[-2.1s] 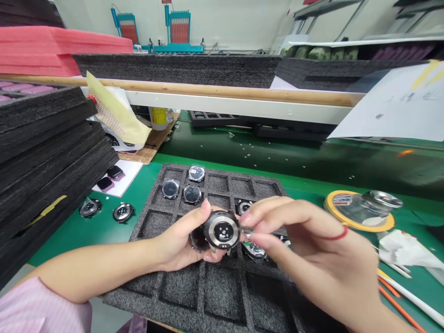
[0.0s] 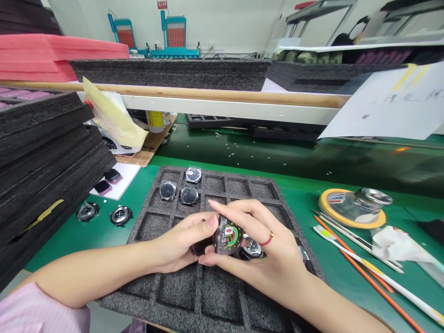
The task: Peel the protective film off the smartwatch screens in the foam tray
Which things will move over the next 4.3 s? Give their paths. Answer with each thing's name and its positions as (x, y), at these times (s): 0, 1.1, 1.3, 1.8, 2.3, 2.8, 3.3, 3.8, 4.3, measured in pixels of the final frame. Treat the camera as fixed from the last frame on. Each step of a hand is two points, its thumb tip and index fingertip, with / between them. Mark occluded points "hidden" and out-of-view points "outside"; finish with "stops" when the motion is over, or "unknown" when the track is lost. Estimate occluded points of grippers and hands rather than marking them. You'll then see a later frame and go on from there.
round black smartwatch: (228, 236) (272, 182) (263, 188) (260, 190) stops
round black smartwatch: (201, 246) (196, 218) (200, 229) (209, 229) (215, 240) (212, 229) (215, 231) (213, 237) (217, 241)
clear protective film: hidden hidden (200, 228) (209, 229) (221, 241) (252, 206) (252, 189) (214, 243) hidden
left hand: (222, 216)/(232, 235) (232, 226)/(216, 211) (212, 197)/(221, 217) (208, 196)/(227, 230) (214, 206)/(233, 236) (209, 197)/(237, 223) (209, 197)/(239, 227) (212, 200)/(225, 243) (213, 205)/(227, 236)
right hand: (205, 252)/(209, 203) (268, 189)/(269, 175) (266, 180)/(264, 175) (211, 238)/(205, 206) (224, 239)/(232, 242) (261, 209)/(285, 193) (260, 191)/(261, 191) (223, 234)/(219, 237) (213, 251)/(207, 216)

